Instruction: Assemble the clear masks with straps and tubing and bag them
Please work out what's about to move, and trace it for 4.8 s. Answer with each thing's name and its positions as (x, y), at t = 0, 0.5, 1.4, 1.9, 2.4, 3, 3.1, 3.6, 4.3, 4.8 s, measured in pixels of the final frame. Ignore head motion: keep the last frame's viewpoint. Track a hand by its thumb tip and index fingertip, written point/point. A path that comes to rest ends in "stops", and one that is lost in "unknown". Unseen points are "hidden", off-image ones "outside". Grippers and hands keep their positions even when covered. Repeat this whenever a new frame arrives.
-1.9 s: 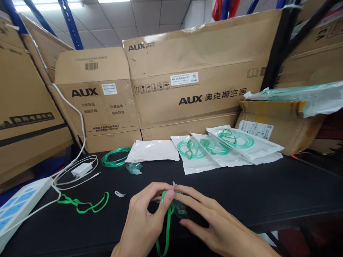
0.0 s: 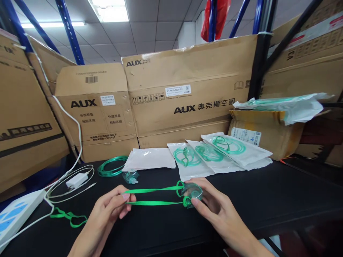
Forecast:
clear oxygen mask with green strap: (192, 194) (190, 200) (192, 200) (187, 200) (186, 201) (184, 203) stops
coil of green tubing: (114, 166) (114, 166) (114, 166) (114, 166) (114, 164) (113, 163) (112, 162) (115, 165) (96, 145) (116, 165)
left hand: (130, 189)/(129, 201) (126, 190)/(127, 185) (137, 202)/(137, 196) (144, 203)/(150, 205) (109, 173)/(112, 167) (110, 162)/(108, 161) (109, 160)/(108, 160) (110, 170)/(108, 169) (94, 145)/(91, 146) (114, 170)/(113, 167)
right hand: (190, 196)/(184, 185) (187, 202)/(181, 191) (185, 201)/(183, 189) (181, 204)/(178, 191) unknown

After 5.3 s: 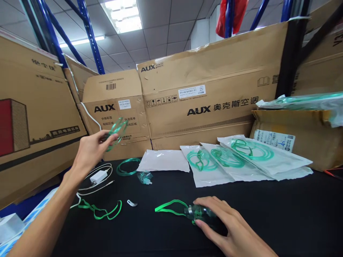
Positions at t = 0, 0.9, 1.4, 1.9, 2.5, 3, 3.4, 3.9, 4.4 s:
clear oxygen mask with green strap: (202, 213) hidden hidden hidden (230, 204) (219, 205) (208, 219) (208, 236) (203, 222)
coil of green tubing: (115, 134) (177, 204) (176, 199) (170, 209) (163, 210) (168, 210) (167, 209) stops
left hand: (117, 135)/(115, 138) (172, 236)/(184, 240) (181, 233)/(180, 233) (179, 232)/(178, 228) (176, 240)/(177, 225) (174, 235)/(179, 232) (178, 226)/(182, 226) (177, 227)/(183, 227) (175, 224)/(180, 221)
right hand: (199, 219)/(192, 204) (185, 203)/(178, 206) (173, 207)/(174, 217) (165, 203)/(165, 203) (219, 198)/(216, 187) (218, 209)/(209, 196) (199, 226)/(193, 205) (197, 247)/(187, 221) (190, 226)/(185, 210)

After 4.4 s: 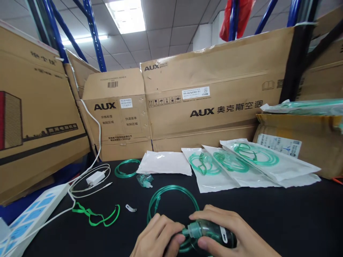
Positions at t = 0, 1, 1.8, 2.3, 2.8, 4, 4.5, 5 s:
clear oxygen mask with green strap: (211, 233) (211, 242) (214, 249) (215, 244) (216, 243) (210, 242) (210, 243) (209, 246)
left hand: (180, 235)/(184, 231) (178, 239)/(187, 245) (183, 243)/(191, 248) (183, 245)/(192, 238) unknown
right hand: (197, 238)/(190, 218) outside/(191, 235) (197, 254)/(192, 246) (197, 253)/(196, 241) (196, 256)/(199, 246) outside/(196, 237) (200, 256)/(193, 233) outside/(192, 236)

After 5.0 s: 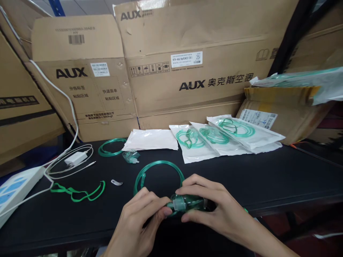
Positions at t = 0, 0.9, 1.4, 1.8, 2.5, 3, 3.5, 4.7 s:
clear oxygen mask with green strap: (189, 203) (194, 201) (193, 202) (194, 203) (193, 204) (187, 191) (188, 196) (196, 197)
left hand: (166, 204)/(174, 205) (167, 206)/(175, 195) (165, 204)/(173, 198) (164, 205)/(173, 204) (163, 205)/(172, 210) (172, 193)/(166, 220) (171, 197)/(166, 222) (169, 201)/(175, 197)
right hand: (179, 221)/(175, 198) (179, 205)/(179, 202) (177, 207)/(181, 205) (178, 209)/(182, 207) (178, 214)/(180, 207) (183, 198)/(171, 187) (182, 212)/(177, 191) (180, 200)/(185, 200)

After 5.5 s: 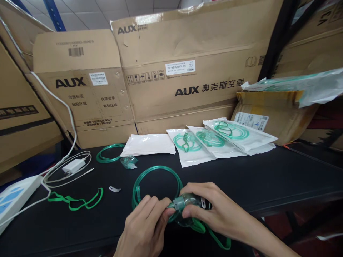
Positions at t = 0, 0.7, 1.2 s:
left hand: (167, 208)/(173, 204) (167, 208)/(173, 208) (155, 213)/(157, 201)
right hand: (177, 207)/(183, 207) (177, 217)/(180, 209) (182, 213)/(173, 199)

